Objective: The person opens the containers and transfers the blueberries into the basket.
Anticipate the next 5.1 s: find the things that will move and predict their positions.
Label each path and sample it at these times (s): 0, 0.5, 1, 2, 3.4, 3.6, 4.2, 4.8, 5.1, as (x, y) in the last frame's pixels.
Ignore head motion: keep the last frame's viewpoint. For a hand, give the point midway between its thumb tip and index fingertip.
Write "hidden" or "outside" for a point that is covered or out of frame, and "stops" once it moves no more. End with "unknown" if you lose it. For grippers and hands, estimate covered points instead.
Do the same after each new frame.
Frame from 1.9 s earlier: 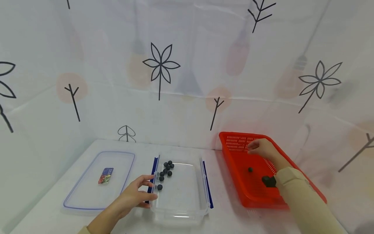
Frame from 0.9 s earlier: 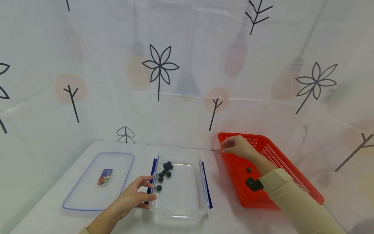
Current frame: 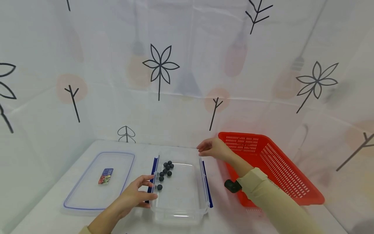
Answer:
blueberry: (169, 174) (169, 174) (169, 174) (169, 174) (169, 163) (169, 164) (178, 161) (201, 153) (213, 152)
right hand: (203, 152) (190, 155) (180, 157) (175, 171) (175, 165) (175, 166) (184, 163) (207, 156) (219, 154)

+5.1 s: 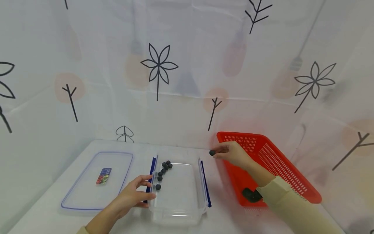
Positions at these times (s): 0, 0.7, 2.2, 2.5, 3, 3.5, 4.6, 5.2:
blueberry: (212, 153) (239, 152) (254, 167) (253, 172) stops
right hand: (218, 154) (245, 154) (264, 165) (262, 160) (248, 151) (231, 150) (189, 158) (173, 166)

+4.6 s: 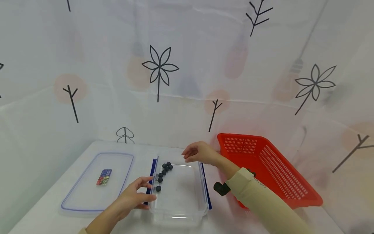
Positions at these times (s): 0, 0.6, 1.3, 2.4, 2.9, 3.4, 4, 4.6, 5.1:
blueberry: (158, 189) (158, 189) (158, 189) (158, 189) (158, 188) (165, 171) (192, 152) (221, 146) (244, 152)
right hand: (189, 159) (173, 167) (167, 180) (165, 190) (164, 189) (171, 172) (198, 155) (227, 148) (249, 153)

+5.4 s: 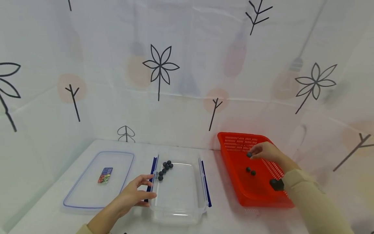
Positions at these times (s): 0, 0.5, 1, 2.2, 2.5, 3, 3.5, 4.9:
blueberry: (250, 155) (250, 162) (251, 175) stops
right hand: (255, 157) (257, 165) (261, 163) (234, 150) (223, 152) (208, 154) (196, 156) (180, 154)

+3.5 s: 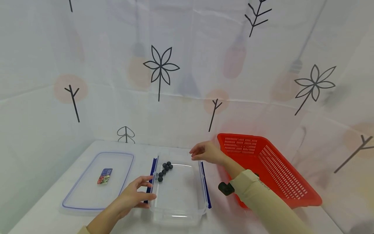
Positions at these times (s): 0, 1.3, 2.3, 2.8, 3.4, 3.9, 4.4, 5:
blueberry: (171, 167) (171, 167) (171, 167) (171, 167) (169, 171) (166, 163) (173, 155) (191, 152)
right hand: (196, 157) (180, 155) (175, 163) (177, 167) (176, 172) (173, 164) (179, 157) (196, 154)

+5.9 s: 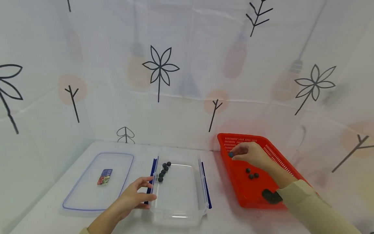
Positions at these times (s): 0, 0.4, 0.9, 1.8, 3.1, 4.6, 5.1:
blueberry: (231, 155) (247, 155) (254, 157) (252, 173) stops
right hand: (237, 157) (253, 157) (260, 160) (264, 166) (245, 154) (200, 155) (187, 159)

